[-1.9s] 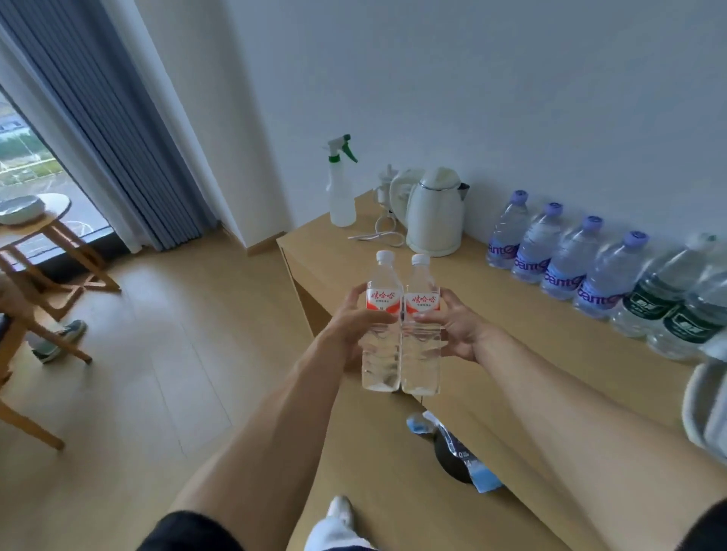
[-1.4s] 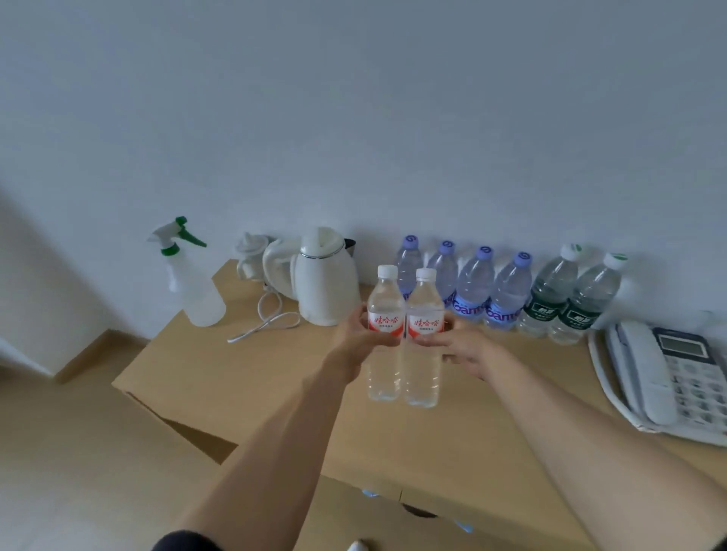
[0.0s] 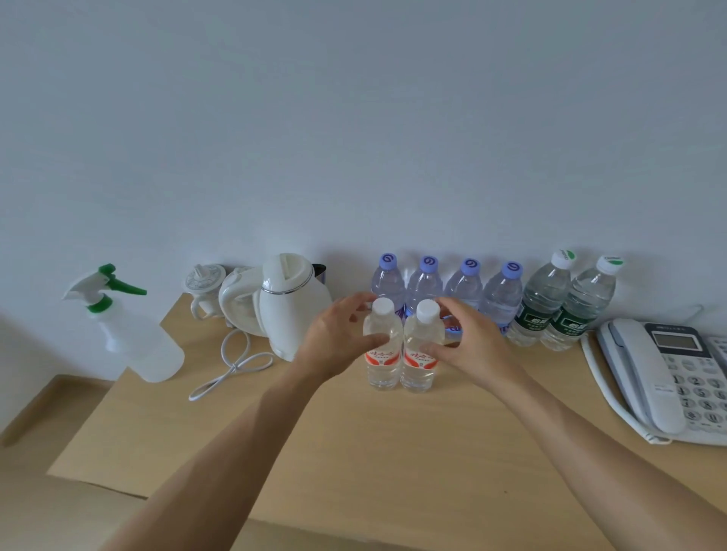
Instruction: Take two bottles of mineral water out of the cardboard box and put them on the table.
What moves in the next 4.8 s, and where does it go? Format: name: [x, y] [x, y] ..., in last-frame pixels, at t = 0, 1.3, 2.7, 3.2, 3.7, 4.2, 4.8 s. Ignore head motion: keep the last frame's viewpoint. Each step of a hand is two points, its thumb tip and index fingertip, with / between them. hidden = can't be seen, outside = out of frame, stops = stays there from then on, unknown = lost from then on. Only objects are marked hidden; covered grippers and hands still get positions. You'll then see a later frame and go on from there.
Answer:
clear water bottle with red-and-white label: [383, 344] [518, 239] [528, 223] [520, 227] [509, 220] [465, 212] [465, 212]
clear water bottle with red-and-white label: [421, 347] [546, 255] [556, 237] [547, 241] [536, 233] [489, 220] [489, 220]
left hand: [387, 340]/[378, 298] [515, 237]/[534, 218] [527, 222]/[543, 202] [517, 226]/[537, 206] [507, 217]/[522, 195] [527, 159]/[528, 151] [527, 207]/[526, 206]
right hand: [418, 352]/[426, 310] [546, 255]/[574, 236] [563, 237]/[585, 216] [551, 241]/[574, 222] [547, 232]/[567, 215] [554, 214]/[571, 210] [538, 232]/[554, 231]

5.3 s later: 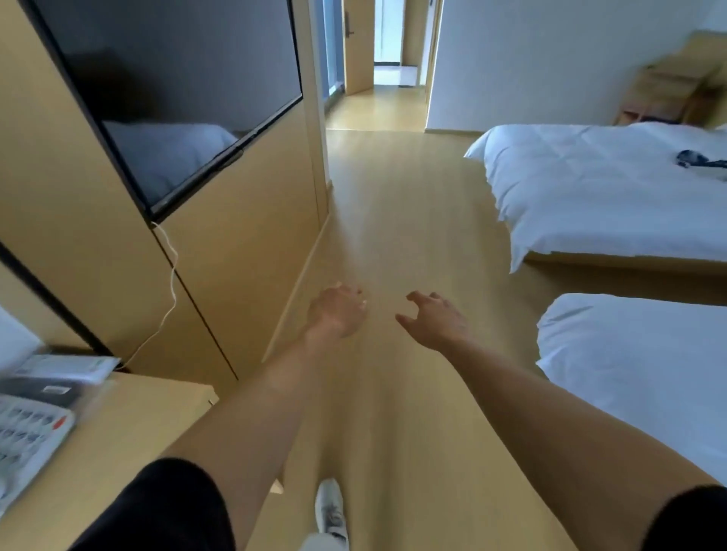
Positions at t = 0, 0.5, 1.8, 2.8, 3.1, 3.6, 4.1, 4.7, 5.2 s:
left hand: [365, 301]/[357, 292] [379, 315]/[374, 305] outside unknown
right hand: [396, 313]/[409, 296] [435, 339]/[451, 321] outside unknown

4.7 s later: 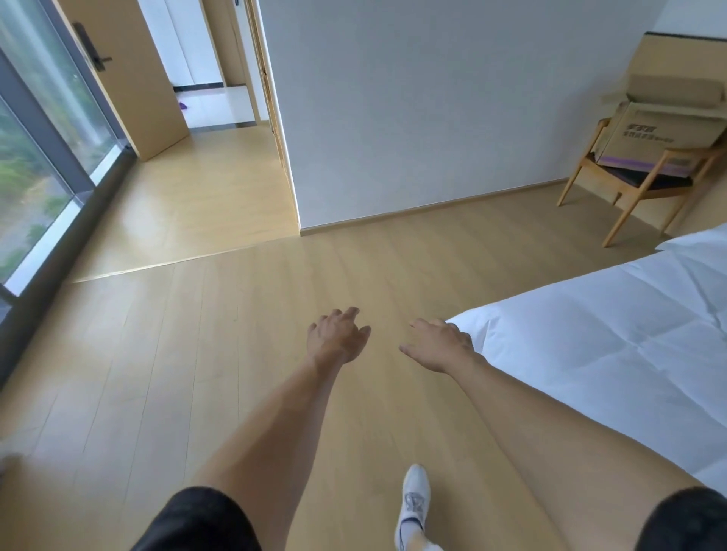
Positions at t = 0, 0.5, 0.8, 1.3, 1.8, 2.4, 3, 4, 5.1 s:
left hand: [367, 325]/[355, 309] [329, 239]/[321, 233] [331, 212]/[324, 208] [330, 172]/[327, 169] [312, 134]/[310, 133] [315, 114]/[313, 113] [341, 105]/[340, 107] [396, 86]/[397, 87] [496, 74]/[498, 75]
right hand: [400, 345]/[412, 324] [354, 253]/[362, 243] [348, 220]/[354, 208] [348, 180]/[358, 174] [329, 141]/[339, 135] [329, 117]/[335, 115] [355, 109]/[362, 109] [402, 91]/[411, 91] [508, 81]/[518, 81]

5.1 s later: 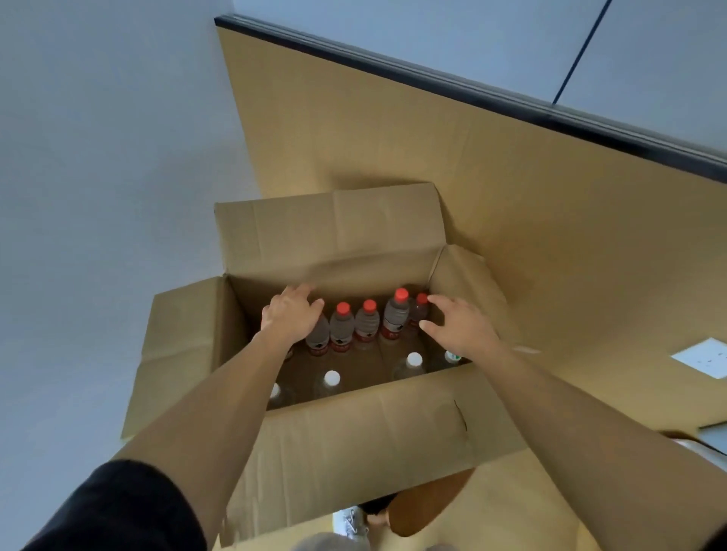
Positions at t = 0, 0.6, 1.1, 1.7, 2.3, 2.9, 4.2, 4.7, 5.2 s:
clear water bottle with red-and-white label: [279, 396] [279, 396] [314, 179] [290, 155] [280, 178] [270, 219] [267, 212] [269, 180] [270, 166]
clear water bottle with red-and-white label: [328, 386] [328, 386] [336, 186] [307, 159] [296, 180] [288, 219] [284, 210] [286, 181] [285, 165]
left hand: [320, 298]/[310, 286] [317, 266]/[320, 253] [308, 184]/[309, 177] [293, 166]/[286, 154] [280, 168]/[276, 166] [264, 188]/[265, 199] [273, 189]/[268, 199] [275, 167]/[270, 174] [279, 158]/[268, 161]
right hand: [422, 320]/[430, 296] [362, 255]/[364, 235] [340, 197]/[334, 183] [309, 166]/[304, 156] [289, 164]/[291, 170] [275, 185]/[272, 201] [278, 190]/[274, 196] [281, 169]/[278, 178] [282, 156]/[278, 162]

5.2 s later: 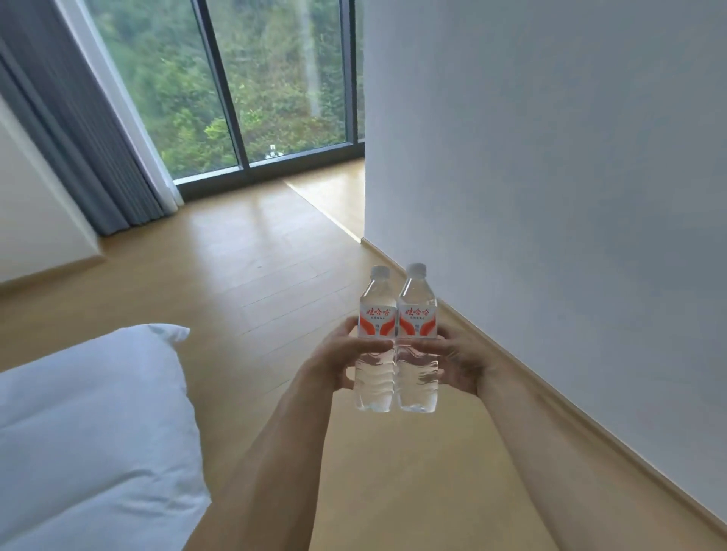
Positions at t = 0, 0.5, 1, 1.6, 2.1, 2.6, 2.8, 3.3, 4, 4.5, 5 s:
clear water bottle with red-and-white label: [376, 339] [370, 376] [217, 471] outside hidden hidden hidden hidden hidden hidden hidden
clear water bottle with red-and-white label: [417, 339] [411, 366] [269, 426] outside hidden hidden hidden hidden hidden hidden hidden
left hand: [394, 350]/[381, 323] [394, 396]/[365, 353] [251, 480]/[207, 441] outside unknown
right hand: [405, 346]/[403, 330] [406, 385]/[397, 356] [267, 461]/[257, 417] outside unknown

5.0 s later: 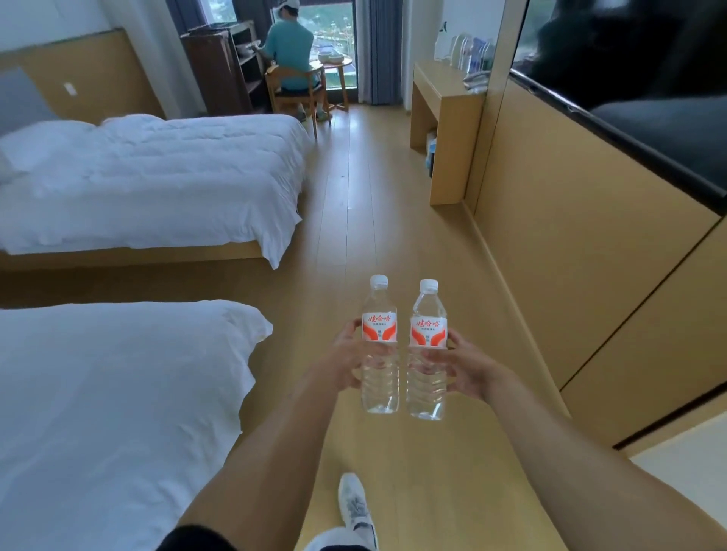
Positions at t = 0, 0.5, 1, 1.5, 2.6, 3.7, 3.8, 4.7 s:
clear water bottle with red-and-white label: [379, 344] [331, 275] [259, 219] [211, 174] [120, 130] [44, 108] [43, 107] [12, 92]
clear water bottle with red-and-white label: [427, 350] [361, 267] [282, 213] [231, 168] [140, 129] [61, 105] [59, 104] [32, 95]
left hand: [397, 358]/[376, 325] [343, 280]/[326, 258] [268, 218]/[252, 208] [221, 170]/[202, 167] [128, 128]/[112, 125] [52, 104]/[34, 105] [50, 103]/[33, 103] [20, 92]/[10, 85]
right hand: [419, 362]/[424, 337] [354, 275]/[359, 259] [279, 218]/[281, 209] [229, 169]/[228, 168] [138, 129]/[137, 127] [60, 106]/[58, 105] [58, 105]/[55, 103] [28, 96]/[32, 95]

